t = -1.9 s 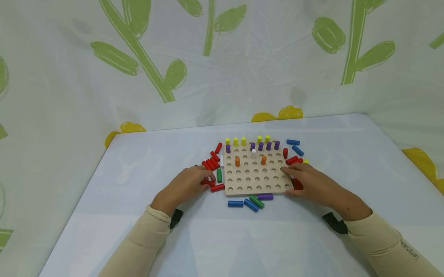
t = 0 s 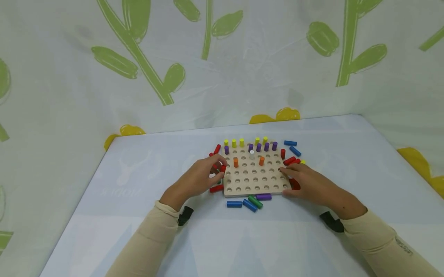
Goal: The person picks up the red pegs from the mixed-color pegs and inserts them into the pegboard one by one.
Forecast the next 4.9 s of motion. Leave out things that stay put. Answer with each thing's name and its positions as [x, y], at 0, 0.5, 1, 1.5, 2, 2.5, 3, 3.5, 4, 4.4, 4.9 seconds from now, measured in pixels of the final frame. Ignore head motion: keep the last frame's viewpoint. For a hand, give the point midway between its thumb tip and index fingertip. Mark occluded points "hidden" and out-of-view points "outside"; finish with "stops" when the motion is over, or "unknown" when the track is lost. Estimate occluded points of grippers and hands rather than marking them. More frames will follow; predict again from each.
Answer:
red peg: [223, 169] [226, 176] stops
left hand: [224, 172] [228, 177] [229, 180] [229, 181] [221, 173] [205, 170] [201, 175] stops

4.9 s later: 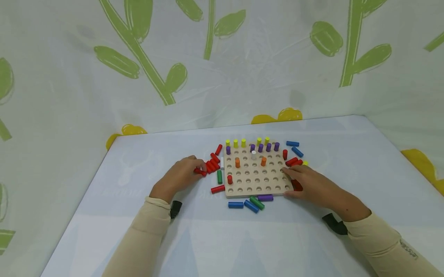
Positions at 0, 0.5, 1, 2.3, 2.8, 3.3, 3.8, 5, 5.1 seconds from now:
red peg: [201, 172] [201, 169] [209, 166] [224, 178] [228, 186] stops
left hand: [203, 177] [204, 174] [215, 171] [224, 182] [227, 188] [228, 190] [230, 191] [221, 189] [221, 190]

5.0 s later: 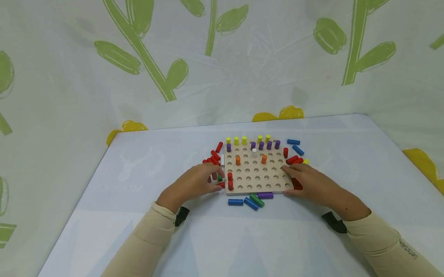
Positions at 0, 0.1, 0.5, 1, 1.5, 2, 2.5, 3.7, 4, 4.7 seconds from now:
red peg: [221, 185] [221, 185] [219, 185] [219, 186] [219, 183] [219, 170] [226, 160] [239, 173] stops
left hand: [221, 186] [221, 188] [221, 189] [221, 190] [221, 188] [222, 174] [227, 163] [238, 171] [239, 174] [240, 177]

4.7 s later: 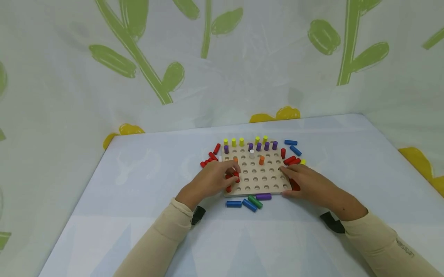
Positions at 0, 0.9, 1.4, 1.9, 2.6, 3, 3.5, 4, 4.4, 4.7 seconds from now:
red peg: [203, 165] [203, 165] [203, 165] [203, 166] [204, 165] [205, 167] [207, 169] [214, 167] [222, 164] [231, 171]
left hand: [238, 179] [231, 169] [205, 162] [204, 168] [204, 169] [205, 169] [208, 165] [214, 163] [222, 164] [232, 173]

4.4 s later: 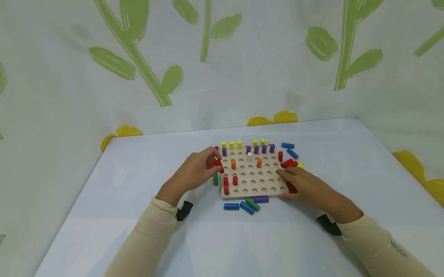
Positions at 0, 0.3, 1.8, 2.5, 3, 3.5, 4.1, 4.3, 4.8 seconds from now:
red peg: [220, 166] [228, 173] [235, 187] stops
left hand: [220, 166] [229, 175] [236, 191] [230, 176] [208, 161] [206, 167] stops

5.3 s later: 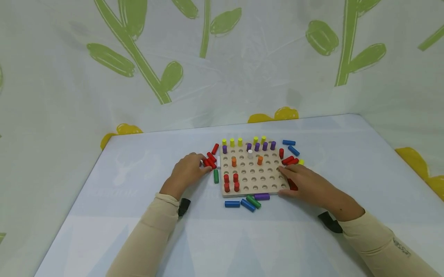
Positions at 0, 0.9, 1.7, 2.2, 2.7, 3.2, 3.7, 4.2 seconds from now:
red peg: [207, 163] [209, 163] [217, 157] [239, 162] [243, 170] [244, 175] stops
left hand: [207, 167] [209, 166] [220, 158] [240, 163] [243, 171] [246, 175] stops

